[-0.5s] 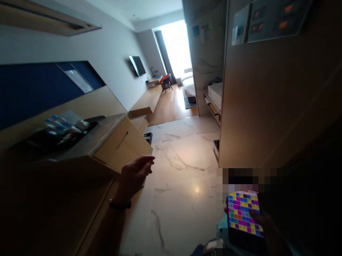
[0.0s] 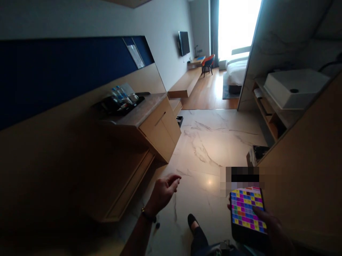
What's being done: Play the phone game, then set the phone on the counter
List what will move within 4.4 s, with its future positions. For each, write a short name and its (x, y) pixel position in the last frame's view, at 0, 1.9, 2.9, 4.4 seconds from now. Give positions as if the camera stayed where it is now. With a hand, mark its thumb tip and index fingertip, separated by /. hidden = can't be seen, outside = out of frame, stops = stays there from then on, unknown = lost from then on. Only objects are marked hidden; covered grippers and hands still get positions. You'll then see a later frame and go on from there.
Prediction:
black smartphone with colorful game screen: (248, 210) (113, 151) (66, 168) (64, 173)
left hand: (180, 181)/(182, 181) (103, 145)/(105, 145) (45, 173)/(54, 173) (44, 176)/(56, 177)
right hand: (252, 207)/(241, 204) (119, 146)/(123, 154) (74, 164)/(84, 162) (69, 165)/(77, 171)

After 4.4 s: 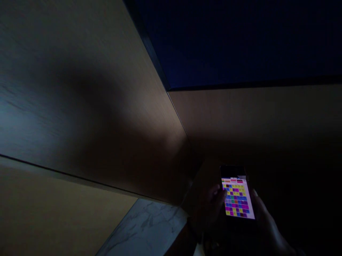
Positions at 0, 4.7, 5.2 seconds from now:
black smartphone with colorful game screen: (237, 198) outside outside
left hand: (226, 189)/(228, 191) (291, 191)/(283, 176) (245, 166)/(244, 164)
right hand: (252, 200)/(242, 193) outside outside

